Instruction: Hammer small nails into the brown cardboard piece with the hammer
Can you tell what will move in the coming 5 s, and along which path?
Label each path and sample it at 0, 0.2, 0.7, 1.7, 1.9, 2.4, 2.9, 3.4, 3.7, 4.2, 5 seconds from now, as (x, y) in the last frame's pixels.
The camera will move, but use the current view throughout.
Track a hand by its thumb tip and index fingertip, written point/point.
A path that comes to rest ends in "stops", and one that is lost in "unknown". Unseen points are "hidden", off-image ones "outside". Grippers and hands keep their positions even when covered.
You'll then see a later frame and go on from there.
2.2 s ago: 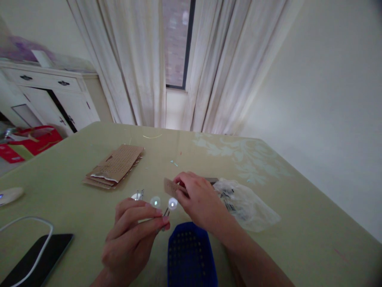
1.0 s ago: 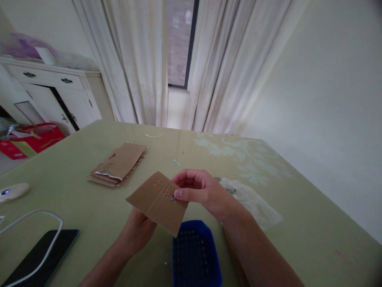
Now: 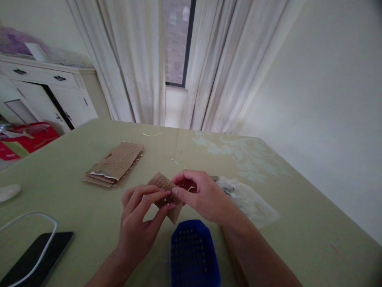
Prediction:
small perforated brown cardboard piece: (166, 195) (166, 204) (177, 186) (195, 232) stops
wooden-handled hammer: (228, 241) (228, 241) (228, 241) (228, 241) (228, 241) (228, 241) (228, 241) (225, 231) (230, 232) (234, 228) (232, 232)
small silver nail: hidden hidden hidden hidden hidden hidden hidden hidden hidden (178, 210) (174, 203)
left hand: (167, 198)/(168, 194) (167, 204)/(170, 207) (155, 208)/(159, 212) (169, 202)/(185, 201) (178, 211)/(188, 206) (180, 216)/(189, 211) (138, 185)/(136, 186) (134, 189)/(134, 192) (131, 187)/(134, 189) (179, 209)/(180, 217) (175, 201)/(182, 212)
right hand: (172, 190)/(170, 189) (169, 199)/(168, 199) (184, 180)/(182, 182) (196, 213)/(199, 212) (196, 216)/(198, 213) (194, 213)/(195, 213) (211, 190)/(210, 191) (212, 199)/(212, 192) (213, 199)/(211, 192) (214, 193)/(210, 188) (210, 199)/(206, 189)

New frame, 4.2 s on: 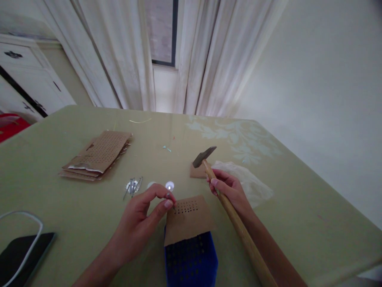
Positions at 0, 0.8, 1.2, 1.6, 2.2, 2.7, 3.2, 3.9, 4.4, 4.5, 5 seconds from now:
wooden-handled hammer: (232, 213) (229, 217) (229, 216) (229, 217) (230, 217) (230, 218) (230, 218) (230, 218) (231, 217) (232, 216) (249, 214)
small silver nail: (171, 200) (167, 193) (167, 193) (168, 196) (174, 204) (175, 205) stops
left hand: (172, 199)/(174, 206) (167, 191)/(176, 200) (167, 190)/(173, 205) (169, 193)/(175, 206) (174, 201)/(179, 212) (174, 204)/(178, 218) (175, 202)/(179, 216) (175, 202)/(178, 217) (175, 203)/(178, 219) (175, 204)/(177, 219) (174, 206)/(177, 221)
right hand: (210, 178)/(206, 174) (206, 184)/(202, 174) (205, 184)/(201, 175) (205, 185)/(201, 175) (204, 187)/(201, 176) (204, 186)/(200, 176) (204, 187)/(200, 176) (205, 185)/(200, 177) (206, 185)/(200, 178) (209, 182)/(202, 178) (220, 208)/(210, 194)

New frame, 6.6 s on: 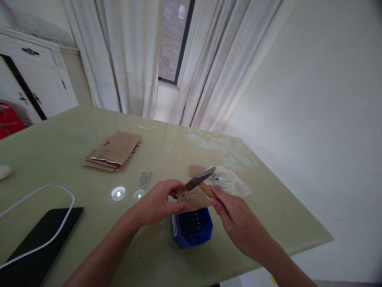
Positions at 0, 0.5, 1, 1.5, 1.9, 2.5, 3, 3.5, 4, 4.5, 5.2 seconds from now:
wooden-handled hammer: (226, 210) (225, 204) (226, 200) (227, 201) (226, 202) (226, 202) (226, 202) (226, 202) (234, 203) (237, 212) (237, 215)
small silver nail: hidden hidden hidden (153, 167) (191, 185) (191, 186) (191, 186) (191, 186) (192, 188) (193, 193) (192, 192)
left hand: (188, 206)/(190, 194) (187, 206)/(189, 193) (140, 177)/(138, 182) (151, 171)/(148, 169) (186, 187)/(186, 192) (187, 188)/(187, 197) (187, 188)/(187, 196) (187, 189)/(188, 197) (187, 192)/(190, 195) stops
right hand: (209, 199)/(202, 192) (207, 196)/(202, 193) (214, 174)/(206, 171) (214, 177)/(207, 172) (213, 176)/(205, 171) (212, 177)/(205, 173) (212, 177)/(205, 173) (211, 178)/(204, 174) (219, 181)/(213, 186) (215, 200)/(204, 197) (214, 202)/(203, 190)

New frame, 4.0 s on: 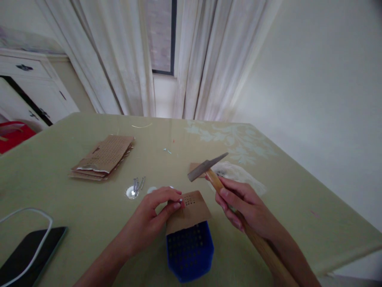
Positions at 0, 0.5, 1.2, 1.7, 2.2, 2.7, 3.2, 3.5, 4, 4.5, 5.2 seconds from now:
wooden-handled hammer: (240, 218) (240, 242) (241, 248) (242, 245) (237, 243) (234, 242) (217, 246) (217, 244) (241, 236) (225, 206) (224, 208)
small silver nail: (180, 201) (181, 208) (178, 207) (173, 207) stops
left hand: (179, 201)/(183, 206) (181, 202)/(184, 209) (180, 204)/(184, 209) (177, 197)/(180, 194) (178, 196)/(181, 193) (177, 198)/(182, 194) (176, 196)/(182, 196) (176, 195)/(182, 196) (175, 195)/(180, 196) (142, 179)/(141, 185) (138, 188)/(135, 195)
right hand: (217, 188)/(212, 192) (206, 224)/(194, 214) (204, 228)/(194, 204) (211, 222)/(201, 203) (205, 222)/(194, 204) (199, 222)/(189, 205) (192, 227)/(187, 231) (193, 225)/(185, 223) (206, 183)/(213, 198) (206, 173)/(198, 171) (205, 173)/(197, 168)

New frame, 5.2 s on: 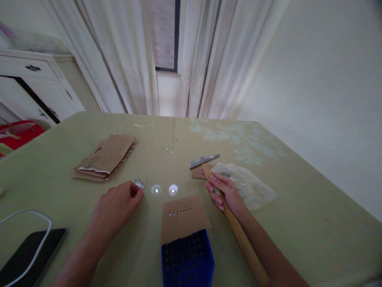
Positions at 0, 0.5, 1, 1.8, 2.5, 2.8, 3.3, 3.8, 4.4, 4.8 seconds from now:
wooden-handled hammer: (229, 216) (229, 217) (229, 218) (237, 219) (250, 272) (248, 279) (244, 279) (217, 272) (249, 248) (236, 218)
small silver nail: hidden (174, 200) (178, 204) (181, 207) (182, 207) (181, 208) (178, 215) stops
left hand: (139, 189)/(136, 196) (175, 200)/(178, 206) (178, 204)/(182, 213) (178, 208)/(182, 212) (180, 208)/(183, 216) (179, 210)/(183, 217) (182, 228)/(186, 203) (181, 228)/(188, 211) (178, 220)/(185, 198) (154, 182)/(155, 182)
right hand: (209, 177)/(200, 171) (208, 177)/(199, 173) (208, 177)/(199, 173) (211, 181)/(206, 183) (208, 242)/(195, 230) (203, 248)/(191, 223) (206, 251)/(195, 215) (194, 253)/(183, 221) (214, 191)/(215, 199) (214, 179)/(205, 172)

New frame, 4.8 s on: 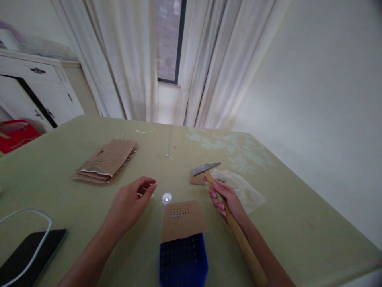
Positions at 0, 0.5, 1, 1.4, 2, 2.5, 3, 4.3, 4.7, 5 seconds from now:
wooden-handled hammer: (230, 219) (228, 219) (227, 222) (227, 222) (227, 223) (244, 241) (241, 259) (223, 259) (222, 254) (231, 215)
small silver nail: hidden hidden (145, 179) (176, 202) (181, 207) (185, 210) (184, 212) hidden hidden (181, 214)
left hand: (155, 185)/(156, 186) (131, 186)/(129, 191) (144, 181)/(144, 178) (177, 203)/(179, 209) (180, 206)/(183, 214) (179, 208)/(187, 213) (181, 209)/(186, 214) (183, 223)/(184, 209) (183, 222)/(184, 210) (167, 192)/(168, 186)
right hand: (211, 183)/(203, 177) (211, 184)/(203, 182) (209, 185)/(201, 182) (209, 186)/(200, 183) (208, 185)/(201, 185) (219, 222)/(215, 235) (209, 235)/(195, 227) (199, 241)/(185, 222) (198, 234)/(193, 243) (211, 176)/(203, 172)

